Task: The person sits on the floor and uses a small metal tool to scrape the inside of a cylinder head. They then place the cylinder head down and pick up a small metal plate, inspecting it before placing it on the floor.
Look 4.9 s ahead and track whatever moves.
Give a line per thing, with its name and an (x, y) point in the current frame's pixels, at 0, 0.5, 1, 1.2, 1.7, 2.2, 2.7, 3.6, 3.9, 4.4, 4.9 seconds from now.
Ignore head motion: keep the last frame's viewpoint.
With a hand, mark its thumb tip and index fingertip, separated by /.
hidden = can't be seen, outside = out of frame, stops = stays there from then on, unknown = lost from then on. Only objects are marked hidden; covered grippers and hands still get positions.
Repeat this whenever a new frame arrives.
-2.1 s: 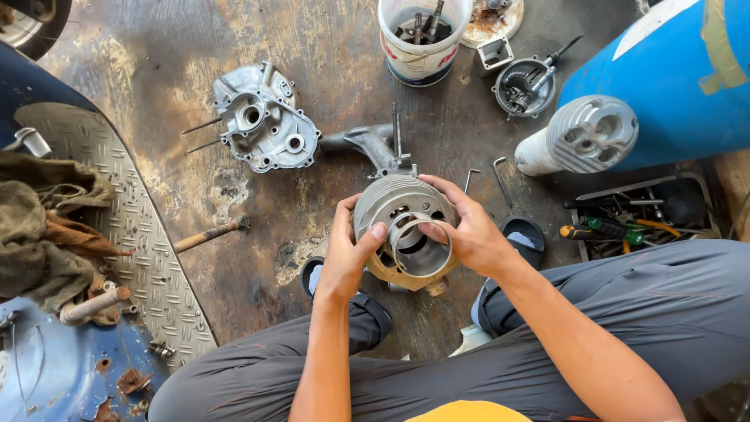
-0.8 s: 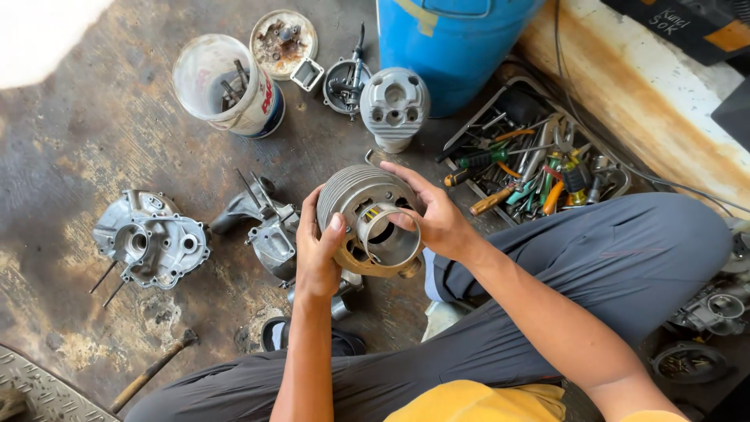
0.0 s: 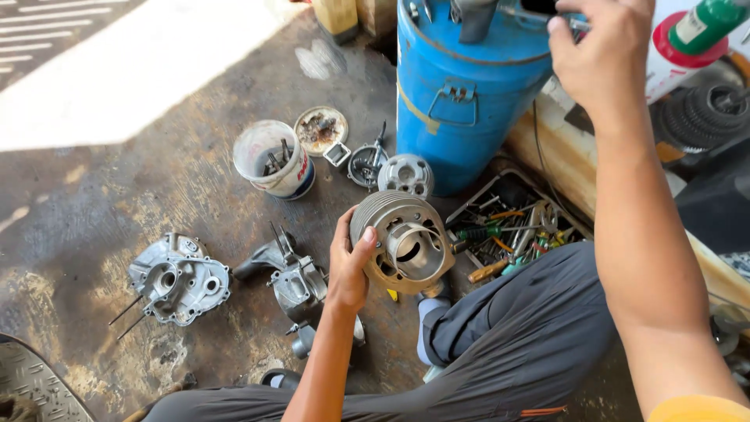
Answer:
finned metal engine cylinder: (402, 241) (452, 195) (431, 215) (409, 253) (358, 309) (323, 320) (312, 321) (310, 323) (311, 323) (303, 320) (303, 320)
clear pen with black grip: hidden hidden (583, 20) (500, 124) (389, 166) (344, 181) (329, 196) (307, 207) (312, 206) (321, 213) (336, 228)
black pen cap: hidden hidden hidden (482, 189) (410, 217) (342, 244) (329, 254) (298, 270) (295, 268) (287, 255) (293, 262)
left hand: (368, 234)/(366, 206) (408, 184)/(406, 165) (391, 205)/(394, 180) (367, 243)/(369, 203) (325, 298)/(332, 258) (315, 304)/(304, 270) (305, 303)/(292, 268) (293, 276)/(301, 266) (293, 270)/(299, 261) (285, 260)/(294, 249) (293, 261)/(299, 257)
right hand: (558, 21)/(559, 4) (532, 46)/(537, 36) (573, 42)/(556, 45) (508, 119)/(488, 130) (395, 162)/(378, 173) (341, 193)/(335, 178) (325, 208)/(322, 194) (300, 220)/(303, 207) (304, 220)/(307, 209) (300, 228)/(314, 224) (309, 253)/(326, 240)

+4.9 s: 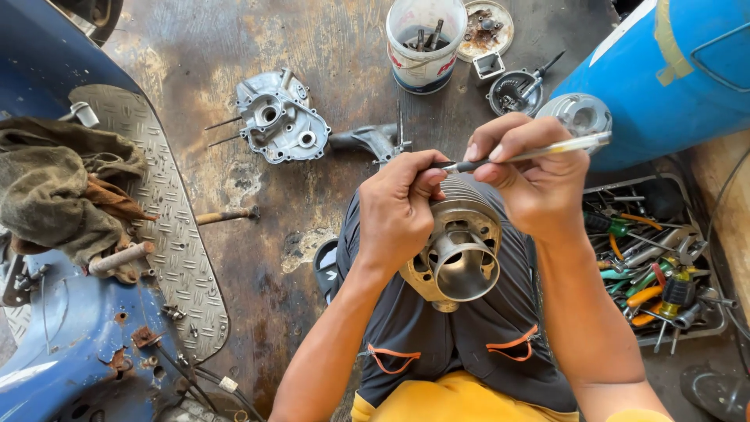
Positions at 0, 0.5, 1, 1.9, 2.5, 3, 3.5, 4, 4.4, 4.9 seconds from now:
finned metal engine cylinder: (452, 249) (452, 249) (452, 249) (452, 249) (452, 249) (443, 230) (433, 217) (411, 205) (403, 193) (392, 187)
clear pen with black grip: (525, 154) (513, 141) (514, 149) (499, 132) (590, 120) (549, 221) (540, 207) (496, 225) (497, 215) (477, 227)
black pen cap: (441, 166) (430, 163) (436, 165) (414, 153) hidden hidden hidden hidden (361, 170) (359, 172)
left hand: (443, 166)/(451, 164) (438, 163)/(444, 152) (438, 166)/(444, 171) (407, 160)/(430, 149) (424, 191)/(427, 217) (391, 160)/(409, 191) (368, 174)/(396, 203) (357, 177)/(386, 201) stops
right hand: (473, 167)/(501, 162) (485, 139)/(474, 134) (475, 154)/(464, 161) (475, 127)/(461, 147) (598, 114)/(555, 131) (503, 212)/(509, 209) (493, 200)/(501, 196) (442, 206)/(456, 207) (444, 199)/(455, 200) (424, 206)/(439, 205)

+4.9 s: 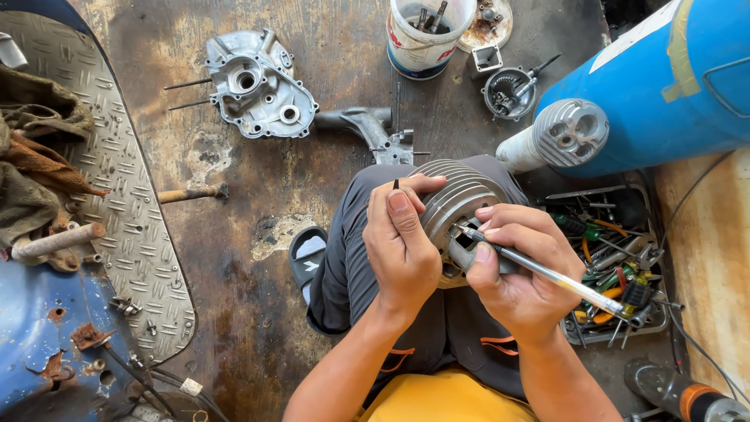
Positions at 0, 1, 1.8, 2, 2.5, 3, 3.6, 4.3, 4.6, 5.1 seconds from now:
left hand: (396, 192)/(424, 221) (393, 197)/(424, 223) (403, 200)/(424, 213) (403, 199)/(423, 214) (400, 201)/(433, 197) (403, 201)/(430, 197) (400, 201)/(424, 206) (401, 200)/(421, 214) stops
right hand: (476, 236)/(490, 236) (479, 240)/(490, 239) (482, 248)/(497, 238) (483, 247)/(498, 236) (492, 248)/(508, 239) (484, 248)/(499, 237) (484, 246)/(501, 234) (482, 244)/(497, 231) stops

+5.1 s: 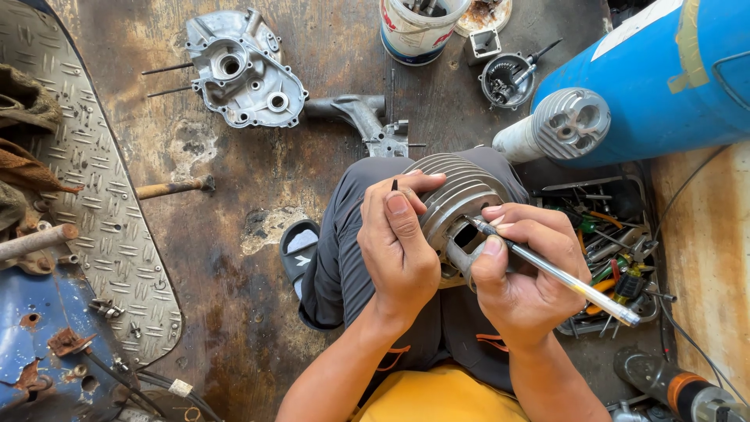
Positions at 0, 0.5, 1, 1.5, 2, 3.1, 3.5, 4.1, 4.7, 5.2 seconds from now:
finned metal engine cylinder: (459, 216) (458, 215) (457, 216) (456, 215) (456, 214) (464, 225) (474, 241) (475, 258) (473, 253) (478, 248)
clear pen with black grip: (552, 268) (542, 277) (543, 273) (542, 271) (535, 278) (604, 232) (613, 259) (609, 264) (599, 273) (601, 278)
black pen cap: (395, 185) (392, 183) (391, 182) (391, 182) (391, 180) (387, 173) (417, 160) (464, 140) (465, 146) (467, 147)
left hand: (402, 196)/(422, 211) (398, 193)/(427, 193) (398, 193)/(426, 191) (398, 193)/(424, 198) (397, 191)/(423, 196) (389, 186)/(413, 206) (435, 165)/(445, 195) (457, 150)/(465, 191) (454, 157)/(464, 198) (454, 159)/(464, 199)
right hand: (489, 241)/(505, 230) (481, 244)/(500, 237) (482, 242)/(499, 231) (482, 241)/(498, 229) (473, 242)/(489, 234) (561, 231)/(569, 214) (573, 243)/(582, 227) (586, 249)/(583, 240) (571, 257)/(568, 248) (569, 259)/(568, 250)

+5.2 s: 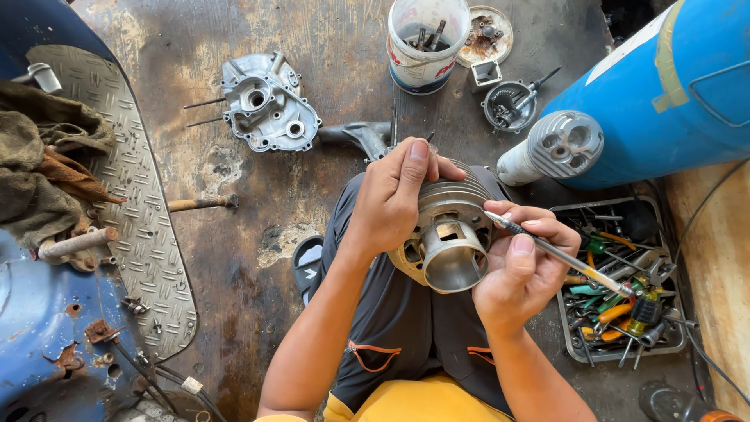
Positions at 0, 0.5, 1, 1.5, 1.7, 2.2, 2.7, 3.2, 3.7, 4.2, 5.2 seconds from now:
clear pen with black grip: (558, 253) (557, 253) (554, 253) (553, 252) (549, 253) (547, 250) stops
right hand: (527, 235)/(530, 231) (522, 234)/(526, 230) (517, 234)/(523, 230) (516, 234)/(521, 230) (505, 231)/(515, 229) (497, 228)/(506, 224) (490, 227)/(501, 221) (488, 222)/(497, 218) stops

